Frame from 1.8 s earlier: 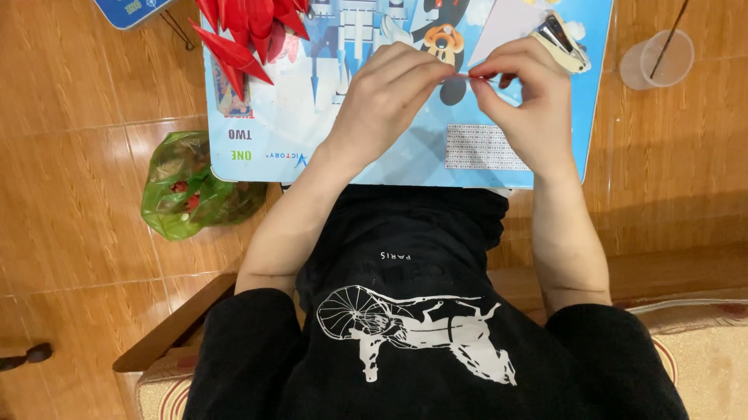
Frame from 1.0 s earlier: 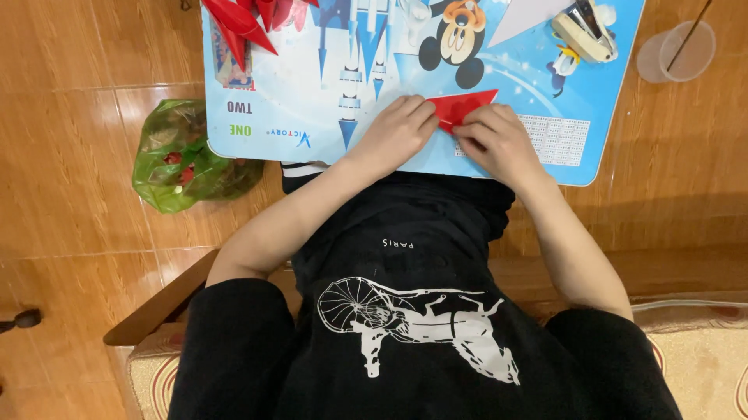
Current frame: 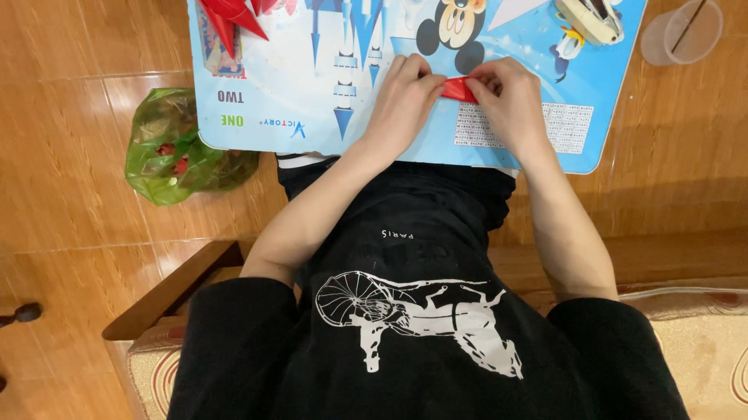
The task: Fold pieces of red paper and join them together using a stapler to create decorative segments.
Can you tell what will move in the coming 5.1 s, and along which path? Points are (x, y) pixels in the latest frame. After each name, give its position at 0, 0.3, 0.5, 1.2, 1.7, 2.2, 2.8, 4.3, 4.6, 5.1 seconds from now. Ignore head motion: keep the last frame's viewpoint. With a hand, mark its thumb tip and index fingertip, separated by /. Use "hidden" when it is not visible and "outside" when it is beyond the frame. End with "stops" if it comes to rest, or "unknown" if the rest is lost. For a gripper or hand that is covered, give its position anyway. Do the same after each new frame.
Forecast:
left hand: (441, 91)/(443, 79) (440, 89)/(442, 77) (440, 88)/(441, 77) (438, 88)/(441, 78) (438, 87)/(441, 79) (439, 87)/(442, 79) (414, 85)/(406, 83) (413, 122)/(421, 85) (423, 126)/(431, 86) (419, 124)/(430, 84)
right hand: (470, 82)/(474, 75) (470, 79)/(474, 73) (470, 80)/(474, 72) (468, 82)/(468, 71) (453, 116)/(454, 86) (452, 117)/(452, 82) (451, 122)/(450, 82) (443, 124)/(452, 83) (446, 127)/(452, 93) (484, 128)/(476, 105)

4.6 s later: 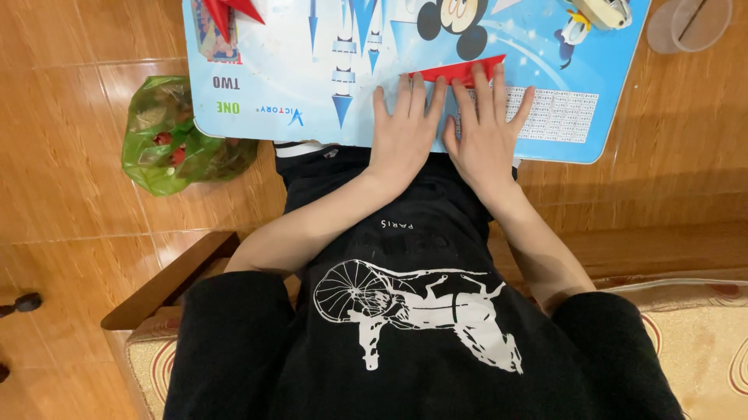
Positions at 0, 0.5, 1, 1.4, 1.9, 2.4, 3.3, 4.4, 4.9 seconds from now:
red paper piece: (459, 72) (461, 72) (465, 69) (464, 74) (467, 72) (463, 74) (461, 77) (485, 60) (481, 45)
left hand: (427, 118)/(437, 76) (424, 116)/(436, 74) (425, 117)/(432, 77) (406, 113)/(414, 72) (420, 124)/(435, 81) (436, 126)/(441, 80) (438, 129)/(444, 83) (471, 72)/(476, 47) (470, 59)/(459, 37)
right hand: (451, 119)/(458, 84) (491, 121)/(482, 96) (442, 118)/(449, 75) (440, 119)/(449, 79) (436, 126)/(451, 80) (460, 124)/(490, 78) (467, 88)/(476, 71) (477, 74)/(508, 42) (481, 59)/(489, 55)

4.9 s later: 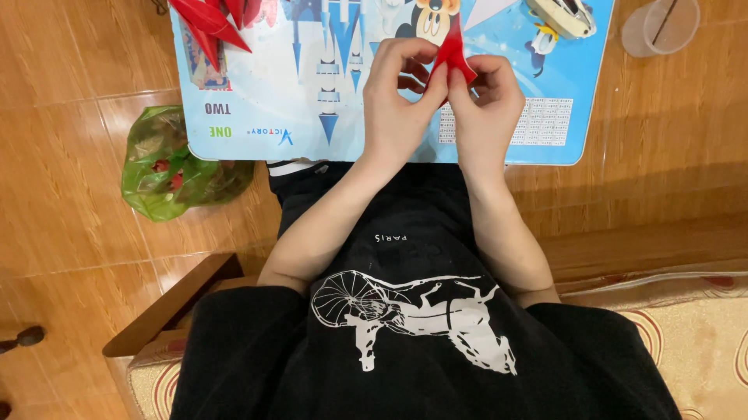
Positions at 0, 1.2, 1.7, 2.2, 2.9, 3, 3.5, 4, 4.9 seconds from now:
red paper piece: (452, 56) (450, 101) (459, 108) (462, 103) (483, 72) (488, 71) (490, 77) (498, 87) (504, 83)
left hand: (442, 69)/(430, 50) (439, 112)/(443, 80) (441, 118)/(453, 100) (441, 104)/(446, 91) (449, 110)/(453, 86) (450, 112)/(455, 76) (450, 112)/(453, 94) (447, 113)/(450, 100) (460, 116)/(464, 90)
right hand: (454, 69)/(462, 65) (457, 102)/(466, 90) (459, 101)/(468, 94) (459, 103)/(470, 98) (471, 105)/(477, 93) (471, 104)/(478, 92) (464, 108)/(510, 91) (483, 109)/(517, 99) (476, 94)/(568, 44)

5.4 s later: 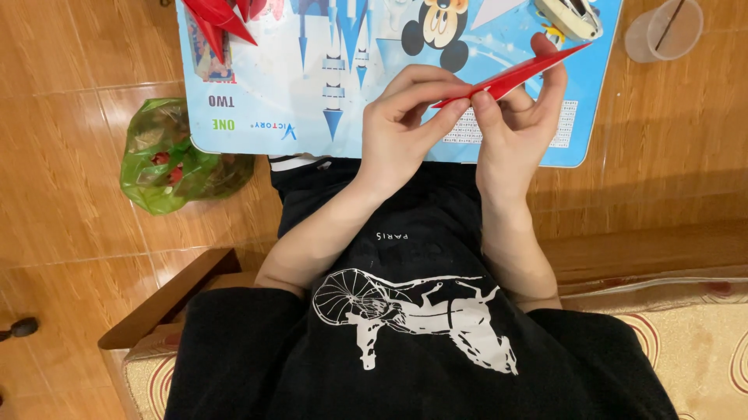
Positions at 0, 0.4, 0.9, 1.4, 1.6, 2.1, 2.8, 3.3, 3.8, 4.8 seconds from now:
red paper piece: (507, 81) (509, 78) (441, 39) (450, 36) (469, 58) (491, 83) (479, 68) (432, 49) (476, 77) (437, 96)
cream stapler: (569, 16) (569, 16) (562, 12) (503, 81) (478, 104) (480, 107) (474, 104) (515, 81) (519, 83) (530, 89)
left hand: (461, 109)/(468, 89) (455, 102)/(459, 82) (390, 58)/(400, 45) (398, 55)/(410, 40) (416, 66)/(423, 53) (435, 94)/(440, 83) (444, 123)/(440, 63) (400, 80)/(406, 61) (443, 107)/(449, 87) (433, 62)/(436, 56)
right hand: (477, 93)/(541, 49) (477, 87)/(536, 44) (550, 23)/outside (491, 109)/(504, 74) (465, 131)/(470, 81) (460, 126)/(466, 89) (460, 121)/(464, 78) (504, 96)/(524, 62) (491, 63)/(487, 55) (439, 94)/(446, 84)

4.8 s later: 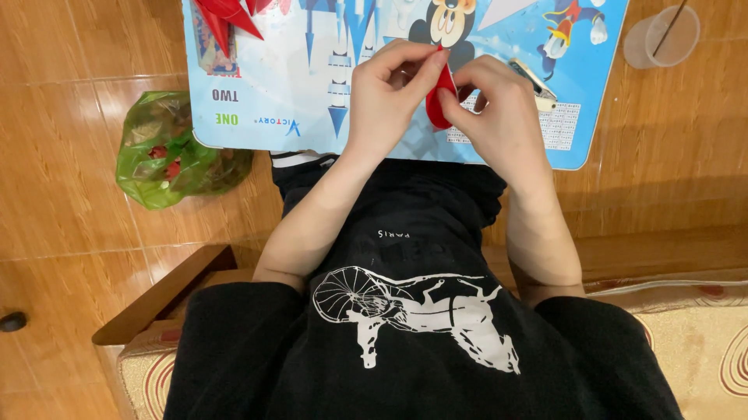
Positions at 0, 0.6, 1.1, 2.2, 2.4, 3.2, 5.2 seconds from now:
red paper piece: (442, 96) (459, 79) (443, 63) (395, 73) (411, 64) (417, 55) (253, 10)
cream stapler: (534, 86) (534, 86) (534, 86) (534, 86) (534, 86) (534, 86) (566, 54)
left hand: (439, 62)/(442, 56) (437, 68)/(443, 59) (402, 42)/(418, 36) (384, 27)/(405, 43) (349, 13)/(394, 20) (430, 94)/(428, 86) (365, 74)/(367, 55)
right hand: (444, 94)/(451, 85) (459, 74)/(469, 63) (458, 87)/(466, 62) (431, 113)/(437, 97) (435, 110)/(439, 94) (460, 75)/(461, 54) (537, 58)/(553, 29)

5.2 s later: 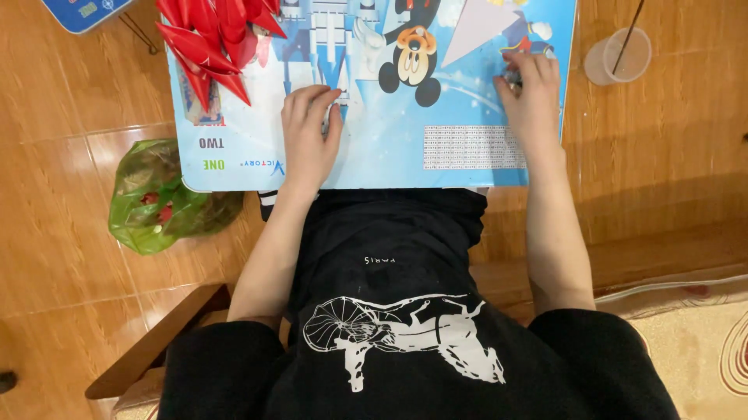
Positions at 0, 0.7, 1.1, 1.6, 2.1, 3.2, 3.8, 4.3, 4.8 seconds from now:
cream stapler: (513, 79) (566, 101) stops
red paper triangle with white back: (479, 26) (497, 48) (470, 67) (450, 91) (456, 106) (458, 122) (457, 121) (452, 111) (445, 108)
red paper triangle with white back: hidden hidden (430, 19) (437, 95) (440, 95) (454, 118) (453, 118) (450, 108) (443, 105)
right hand: (496, 82)/(505, 56) (468, 82)/(478, 47) (475, 83)/(470, 50) (457, 100)/(464, 80) (461, 94)/(468, 86) (466, 93)/(469, 90) stops

